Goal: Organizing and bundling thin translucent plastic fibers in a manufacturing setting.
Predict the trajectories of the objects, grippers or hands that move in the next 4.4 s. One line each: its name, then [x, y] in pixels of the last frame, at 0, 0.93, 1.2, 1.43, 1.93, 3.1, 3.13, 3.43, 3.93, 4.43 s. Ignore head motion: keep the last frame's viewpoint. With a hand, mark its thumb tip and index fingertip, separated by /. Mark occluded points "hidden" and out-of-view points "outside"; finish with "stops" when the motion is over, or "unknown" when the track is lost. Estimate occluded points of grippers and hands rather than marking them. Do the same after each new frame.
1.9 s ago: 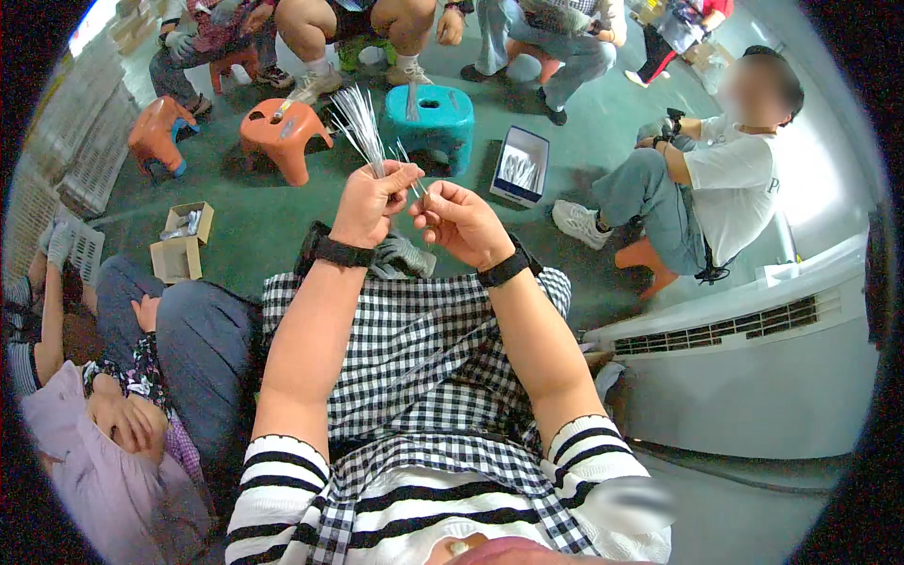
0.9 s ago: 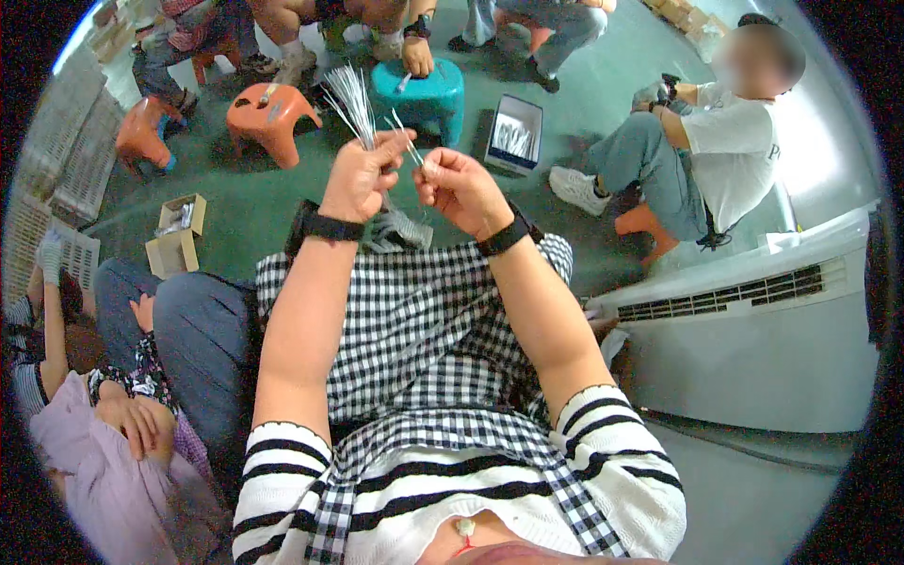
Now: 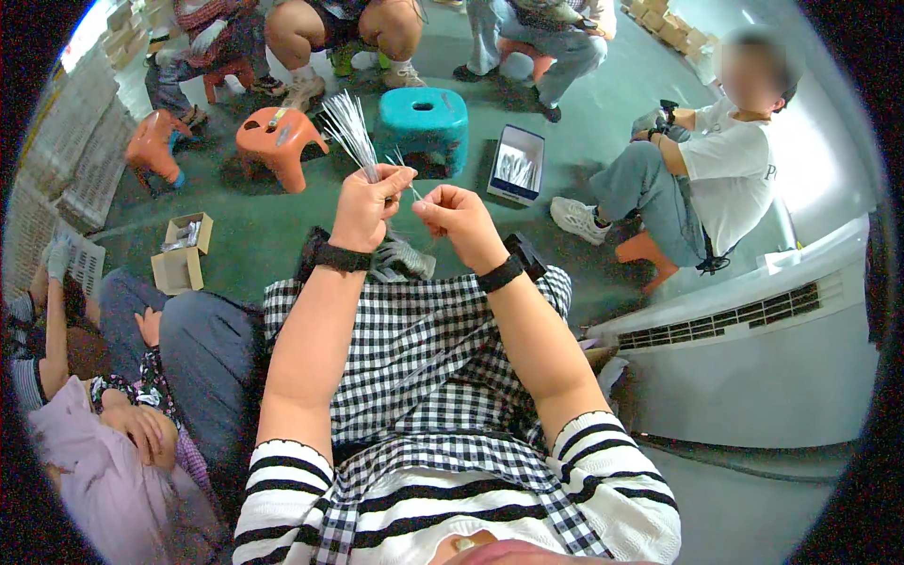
bundle of silvery translucent plastic fibers: [359, 144] [355, 144] [357, 145] [359, 145] [355, 147] [343, 146] [343, 147] [345, 133] [335, 141] [329, 142]
thin twisted plastic fiber strand: [410, 185] [404, 189] [406, 189] [406, 190] [399, 186] [393, 191] [394, 192] [399, 177] [396, 187] [390, 187]
left hand: [407, 171]/[408, 175] [404, 174]/[399, 180] [404, 175]/[401, 180] [404, 175]/[402, 180] [397, 174]/[394, 179] [390, 174]/[383, 180] [389, 174]/[382, 180] [389, 159]/[384, 167] [385, 165]/[377, 171] [377, 165]/[371, 168]
right hand: [419, 204]/[426, 212] [416, 206]/[412, 210] [414, 207]/[414, 214] [415, 207]/[416, 215] [406, 207]/[409, 212] [404, 213]/[417, 214] [403, 214]/[417, 215] [411, 203]/[425, 204] stops

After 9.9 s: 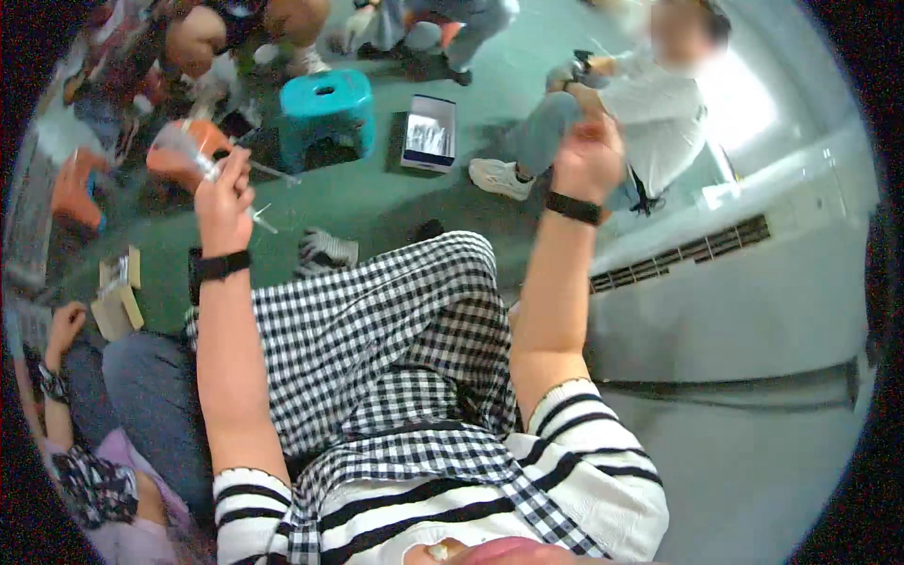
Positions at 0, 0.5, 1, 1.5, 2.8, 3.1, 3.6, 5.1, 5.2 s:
bundle of silvery translucent plastic fibers: [194, 155] [206, 156] [221, 154] [224, 159] [207, 159] [215, 156] [208, 157] [233, 133] [232, 131]
thin twisted plastic fiber strand: [270, 169] [283, 177] [296, 182] [297, 183] [283, 188] [289, 188] [285, 191] [312, 172] [308, 167]
left hand: [237, 153]/[245, 155] [254, 154]/[251, 164] [264, 157]/[271, 165] [266, 157]/[270, 167] [257, 160]/[258, 171] [259, 160]/[261, 171] [259, 163]/[259, 170] [283, 144]/[287, 156] [281, 140]/[285, 152]
right hand: [598, 110]/[601, 107] [717, 416]/[743, 377] [701, 514]/[686, 531] [710, 544]/outside [688, 392]/[454, 533] [680, 401]/outside [650, 356]/[600, 395] unknown

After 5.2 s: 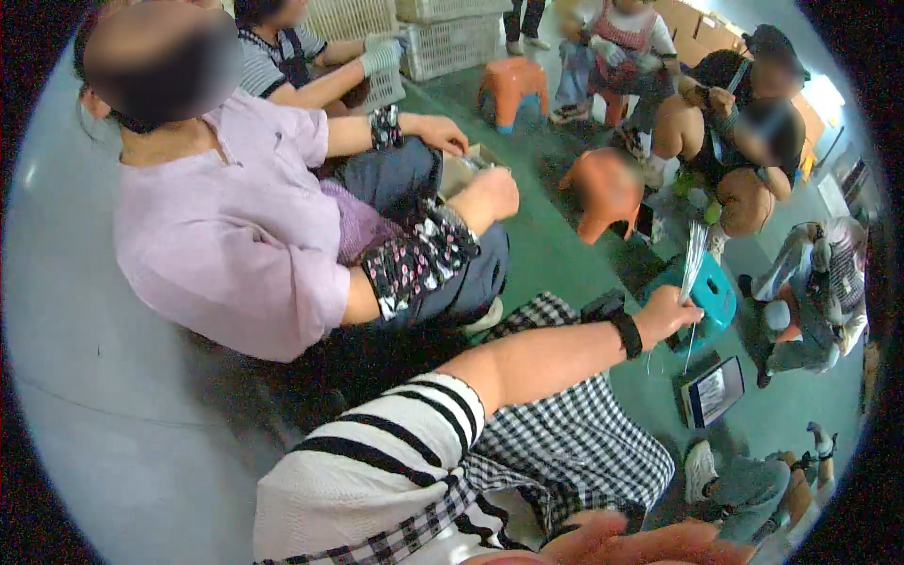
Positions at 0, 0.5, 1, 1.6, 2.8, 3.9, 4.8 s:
bundle of silvery translucent plastic fibers: [692, 266] [691, 272] [692, 269] [675, 260] hidden [699, 269] [721, 329]
left hand: [702, 313]/[694, 320] [701, 319]/[692, 324] [705, 314]/[697, 320] [690, 305]/[684, 306] [706, 304]/[697, 318] [711, 314]/[704, 318] [703, 344]/[695, 359]

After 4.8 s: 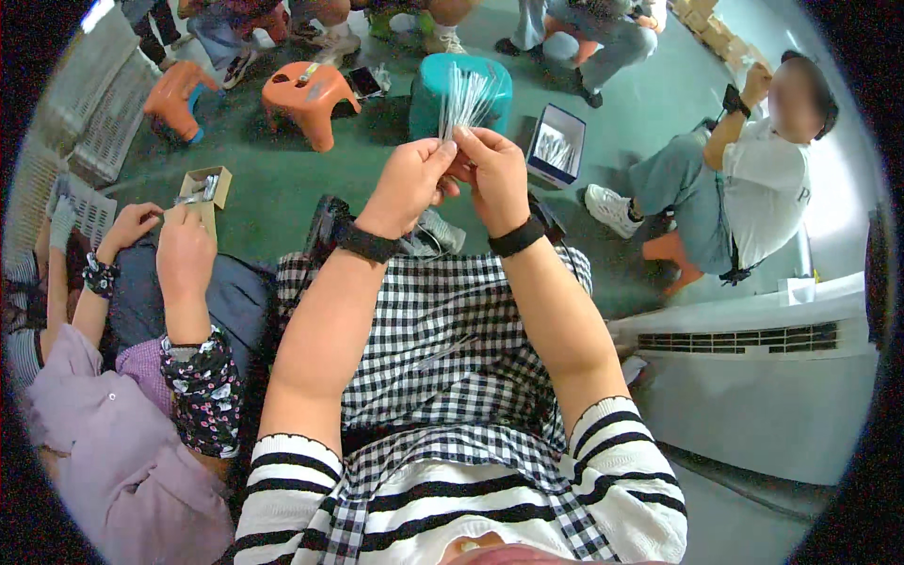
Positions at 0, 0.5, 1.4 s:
bundle of silvery translucent plastic fibers: [460, 110] [453, 112] [440, 114]
left hand: [454, 141]/[462, 161] [448, 140]/[456, 148] [428, 134]/[439, 147]

